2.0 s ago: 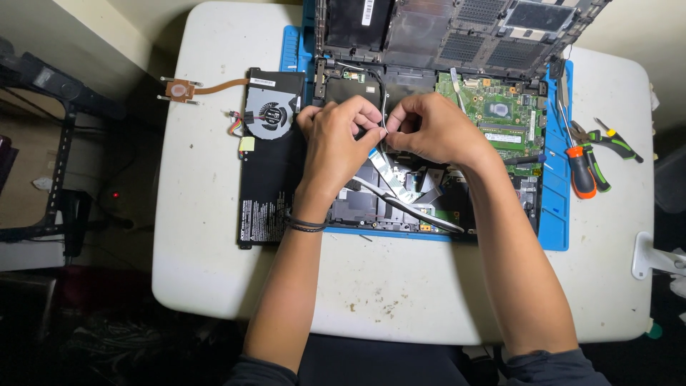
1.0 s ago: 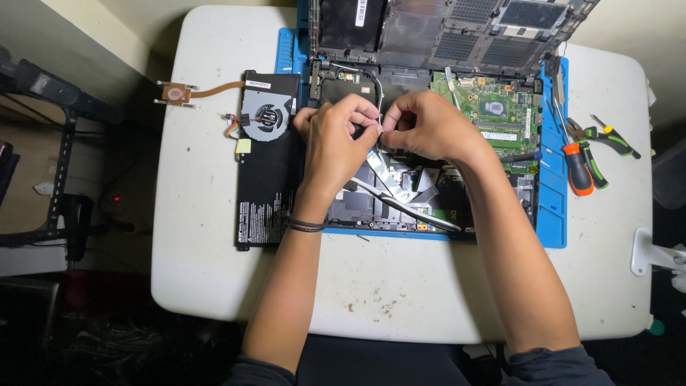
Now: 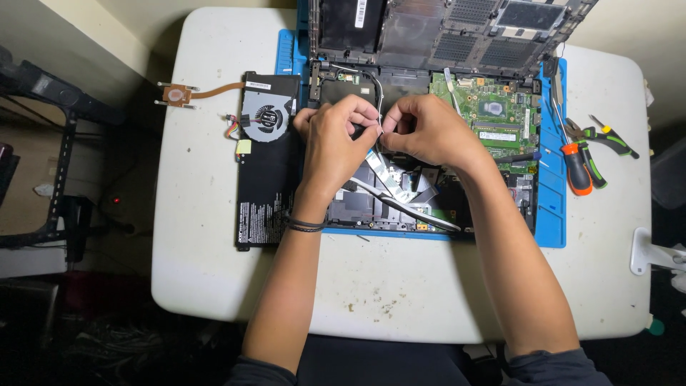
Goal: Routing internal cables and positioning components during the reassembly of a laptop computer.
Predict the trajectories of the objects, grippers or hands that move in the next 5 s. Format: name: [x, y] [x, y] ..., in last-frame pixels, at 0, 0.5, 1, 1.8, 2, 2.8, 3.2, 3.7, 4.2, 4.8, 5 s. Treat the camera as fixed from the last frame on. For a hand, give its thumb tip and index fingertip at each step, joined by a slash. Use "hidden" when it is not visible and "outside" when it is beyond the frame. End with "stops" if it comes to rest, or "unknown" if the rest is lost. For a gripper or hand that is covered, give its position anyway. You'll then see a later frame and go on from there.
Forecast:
right hand: [380, 145]/[386, 137] [382, 148]/[387, 138] [381, 144]/[386, 136] [379, 147]/[386, 138] [382, 144]/[386, 137] [385, 142]/[386, 135] [382, 138]/[386, 133] [384, 142]/[387, 134] [386, 138]/[386, 121] [383, 120]/[379, 108] [380, 114]/[379, 105]

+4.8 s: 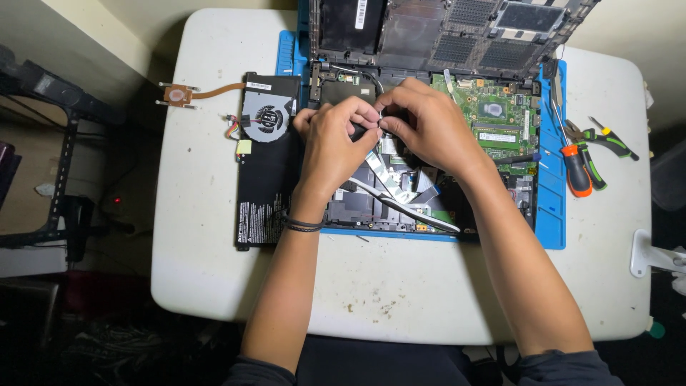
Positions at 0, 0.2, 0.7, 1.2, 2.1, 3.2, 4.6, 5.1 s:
right hand: [382, 121]/[379, 108] [380, 114]/[379, 106] [376, 114]/[377, 103] [381, 109]/[380, 103] [383, 133]/[380, 131] [382, 136]/[380, 127] [381, 142]/[381, 125] [386, 141]/[382, 125]

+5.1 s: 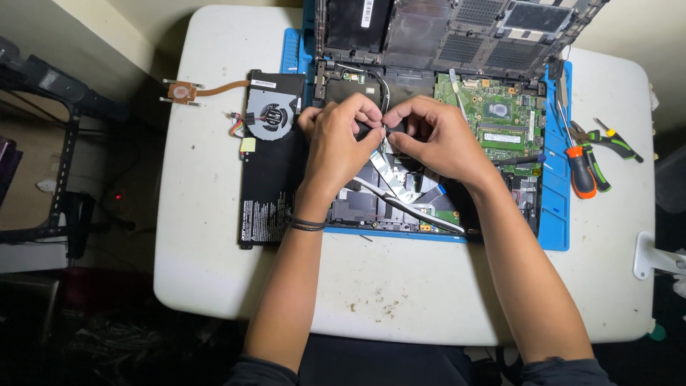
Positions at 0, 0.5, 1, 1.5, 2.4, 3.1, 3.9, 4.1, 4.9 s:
left hand: [379, 133]/[379, 123] [384, 143]/[383, 124] [383, 141]/[383, 121] [382, 139]/[380, 118] [382, 130]/[376, 118] [384, 130]/[375, 118] [383, 123]/[378, 117] [383, 119]/[380, 121] [383, 114]/[377, 133]
right hand: [391, 141]/[387, 125] [394, 135]/[389, 116] [395, 129]/[389, 106] [386, 104]/[388, 92] [385, 99]/[391, 86] [385, 99]/[395, 86] [384, 99]/[397, 87] [384, 97]/[398, 85] [386, 102]/[395, 93]

